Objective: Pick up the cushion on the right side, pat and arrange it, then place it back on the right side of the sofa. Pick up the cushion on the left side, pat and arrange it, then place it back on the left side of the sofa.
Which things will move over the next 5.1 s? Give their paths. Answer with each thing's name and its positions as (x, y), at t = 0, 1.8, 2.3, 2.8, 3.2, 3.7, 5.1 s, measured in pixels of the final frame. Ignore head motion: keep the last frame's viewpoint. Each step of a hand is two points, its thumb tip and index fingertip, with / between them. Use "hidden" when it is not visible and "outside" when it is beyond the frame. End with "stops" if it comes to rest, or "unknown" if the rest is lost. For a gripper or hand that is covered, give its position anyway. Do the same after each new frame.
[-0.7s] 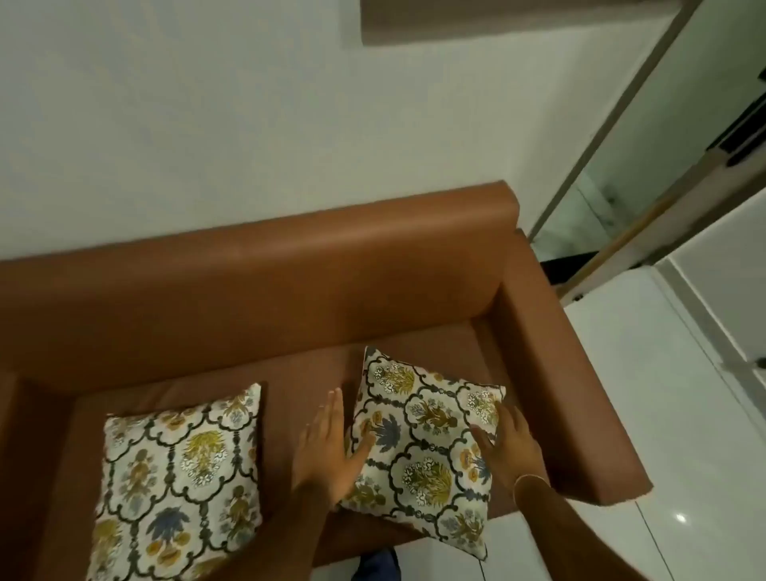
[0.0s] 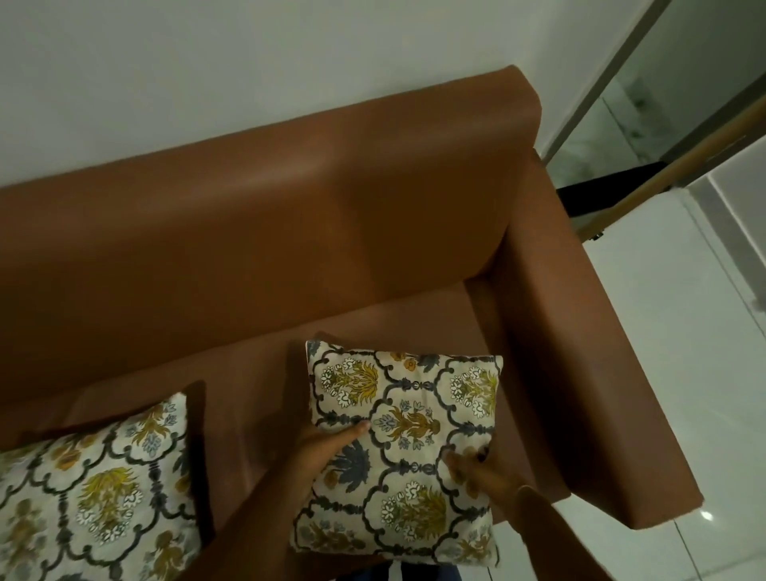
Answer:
floral patterned cushion: (401, 453) (343, 305) (352, 309) stops
floral patterned cushion: (84, 521) (84, 521) (84, 521) (84, 521) (84, 521) (78, 546) (13, 398)
left hand: (372, 418)/(336, 405) (313, 351)/(269, 312) (207, 426)/(168, 415) (46, 550)/(16, 532) outside (16, 549)/outside outside
right hand: (439, 458)/(458, 481) (408, 315)/(430, 276) (415, 336)/(470, 299) (260, 456)/(315, 408) (122, 522)/(179, 484) (96, 528)/(166, 481) (95, 414)/(123, 373)

